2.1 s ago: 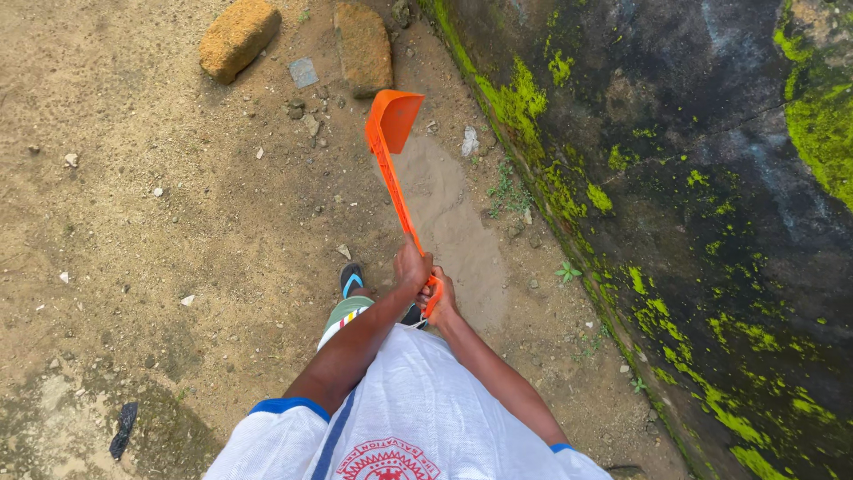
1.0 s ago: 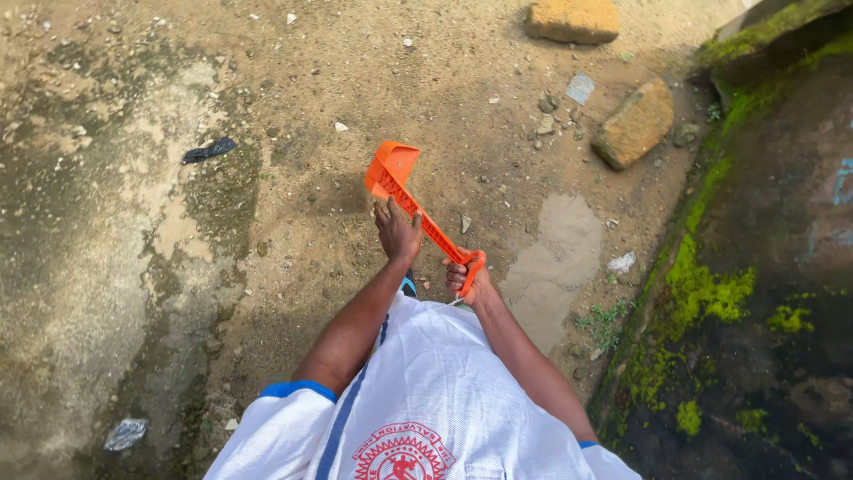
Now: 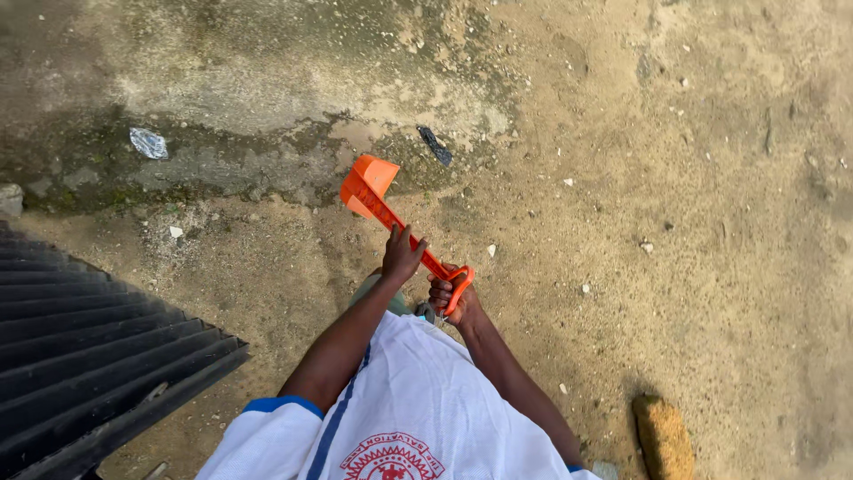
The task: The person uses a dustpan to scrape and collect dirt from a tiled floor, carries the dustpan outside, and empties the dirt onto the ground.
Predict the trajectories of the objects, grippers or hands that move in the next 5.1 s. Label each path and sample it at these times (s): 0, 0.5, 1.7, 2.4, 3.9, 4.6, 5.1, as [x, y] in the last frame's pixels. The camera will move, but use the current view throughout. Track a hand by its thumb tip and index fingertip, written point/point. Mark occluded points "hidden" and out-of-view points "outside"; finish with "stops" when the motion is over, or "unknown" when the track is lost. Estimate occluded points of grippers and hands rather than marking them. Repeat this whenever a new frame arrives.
orange long-handled dustpan: [381, 211] [285, 144] outside outside outside outside outside
left hand: [429, 235]/[410, 217] [339, 142]/[315, 138] outside outside outside outside outside
right hand: [446, 262]/[433, 275] [365, 161]/[357, 176] outside outside outside outside outside

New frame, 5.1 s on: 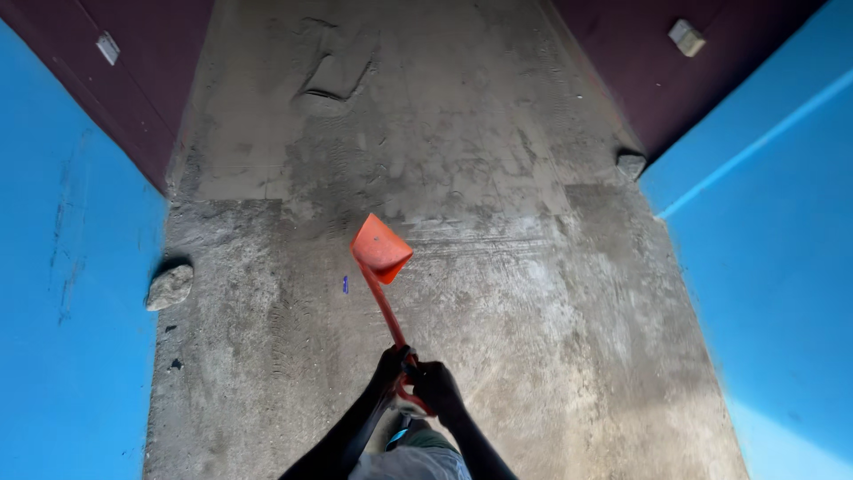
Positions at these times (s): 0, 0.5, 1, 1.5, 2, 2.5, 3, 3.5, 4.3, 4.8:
orange long-handled dustpan: [378, 285] [400, 197] [418, 81] outside outside outside outside outside outside outside
left hand: [412, 342]/[417, 349] [423, 235]/[428, 239] [443, 114]/[447, 127] [457, 14]/[465, 33] outside outside outside outside outside outside
right hand: [406, 364]/[407, 381] [412, 228]/[426, 232] [427, 78]/[440, 91] outside/[477, 4] outside outside outside outside outside outside

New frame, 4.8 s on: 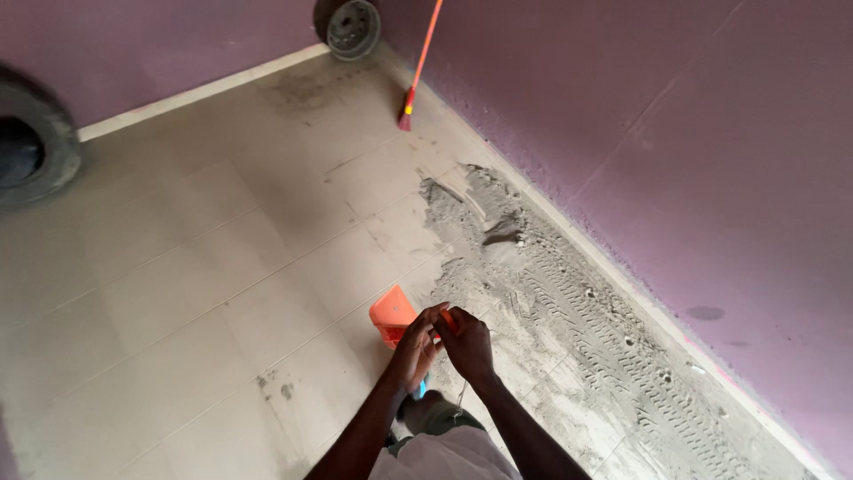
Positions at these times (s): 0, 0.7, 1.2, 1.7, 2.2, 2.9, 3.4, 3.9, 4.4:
orange long-handled dustpan: [403, 324] [468, 275] [501, 268] [493, 247] [473, 241] [432, 269] [414, 228] [419, 160] [456, 113]
left hand: [429, 314]/[449, 304] [487, 238]/[494, 246] [516, 275]/[509, 292] [481, 256]/[480, 273] [454, 239]/[455, 259] [386, 181]/[390, 204] [391, 156]/[392, 174] [414, 145]/[426, 156] [456, 129]/[463, 125]
right hand: [435, 316]/[444, 324] [479, 248]/[481, 253] [499, 286]/[502, 292] [490, 269]/[507, 268] [438, 232]/[453, 236] [369, 312]/[373, 323] [412, 224]/[412, 228] [449, 134]/[443, 144] [469, 88]/[459, 93]

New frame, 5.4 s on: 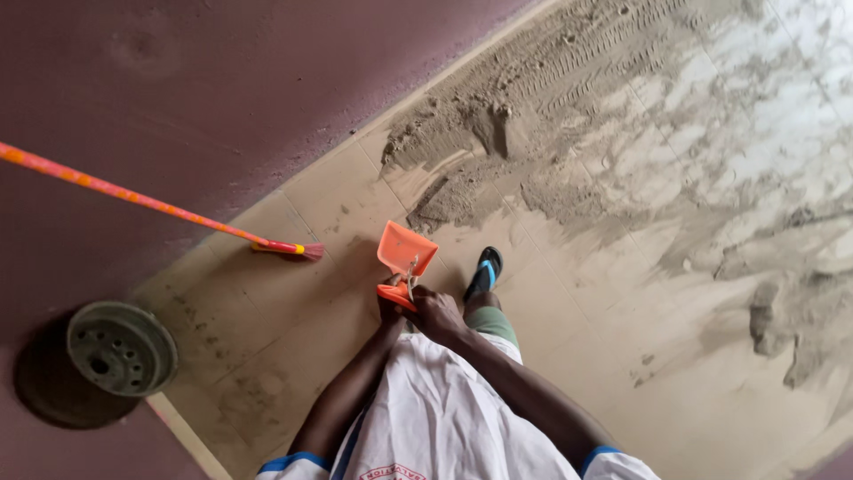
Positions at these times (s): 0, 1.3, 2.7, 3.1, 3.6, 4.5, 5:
orange long-handled dustpan: [404, 264] [455, 191] [506, 118] [474, 154] [460, 166] [446, 196] [438, 186]
left hand: [415, 289]/[410, 288] [464, 205]/[461, 206] [471, 146]/[475, 163] [433, 176]/[437, 188] [415, 228]/[397, 240] [384, 255]/[374, 266] [384, 238]/[393, 227]
right hand: [399, 310]/[412, 304] [453, 222]/[460, 223] [448, 154]/[453, 151] [421, 208]/[420, 204] [388, 236]/[390, 227] [375, 261]/[367, 264] [386, 237]/[392, 244]

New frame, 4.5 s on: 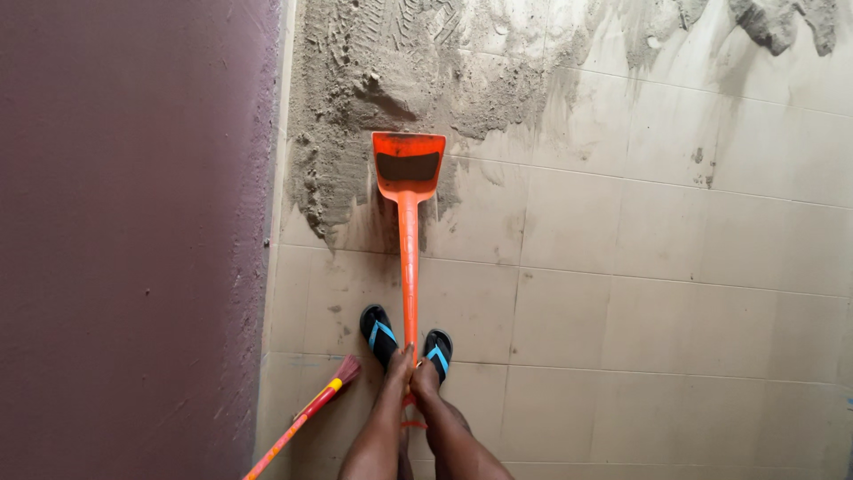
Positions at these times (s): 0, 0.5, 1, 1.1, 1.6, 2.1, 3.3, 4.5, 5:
orange long-handled dustpan: [408, 220] [396, 234] [306, 334] [293, 339] [247, 299] [236, 220] [247, 105] outside outside
left hand: [414, 333]/[416, 348] [403, 334]/[398, 312] [355, 362]/[348, 335] [336, 361]/[327, 335] [292, 328]/[281, 309] [247, 268]/[243, 250] [239, 155]/[234, 143] outside outside
right hand: [415, 354]/[410, 361] [406, 338]/[418, 336] [289, 393]/[317, 392] [245, 403]/[282, 402] [178, 387]/[179, 354] [188, 242]/[190, 215] [188, 103]/[200, 88] outside outside

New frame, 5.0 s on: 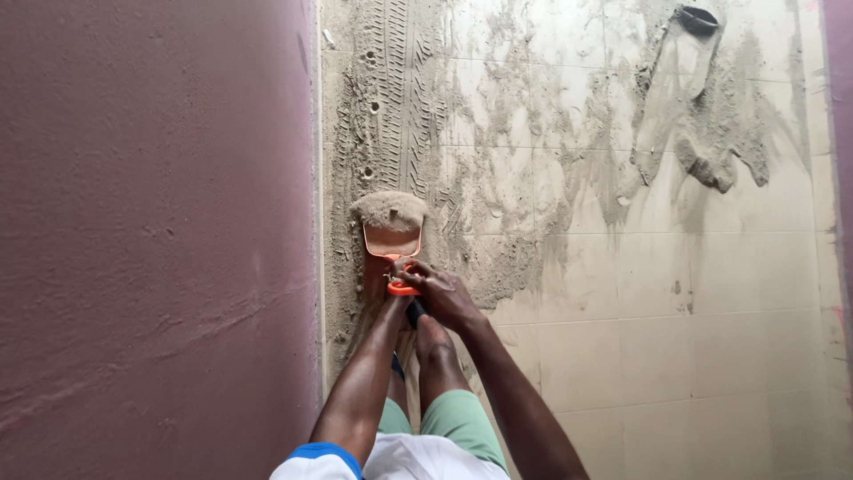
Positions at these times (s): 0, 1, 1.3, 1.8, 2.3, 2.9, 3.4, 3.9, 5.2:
orange long-handled dustpan: [396, 256] [413, 304] [411, 310] [409, 320] [416, 312] [425, 305] [412, 253] [416, 216] [405, 164]
left hand: [427, 268]/[427, 262] [443, 399]/[436, 398] [443, 416]/[436, 413] [439, 415]/[433, 419] [439, 366]/[436, 359] [446, 320]/[450, 319] [422, 248]/[425, 249] [425, 169]/[427, 172] [436, 251]/[433, 246]
right hand: [418, 291]/[395, 278] [429, 478]/[438, 459] [431, 465]/[437, 451] [427, 456]/[432, 441] [443, 416]/[443, 392] [447, 356]/[450, 356] [413, 277]/[426, 281] [409, 251]/[421, 251] [441, 282]/[447, 283]

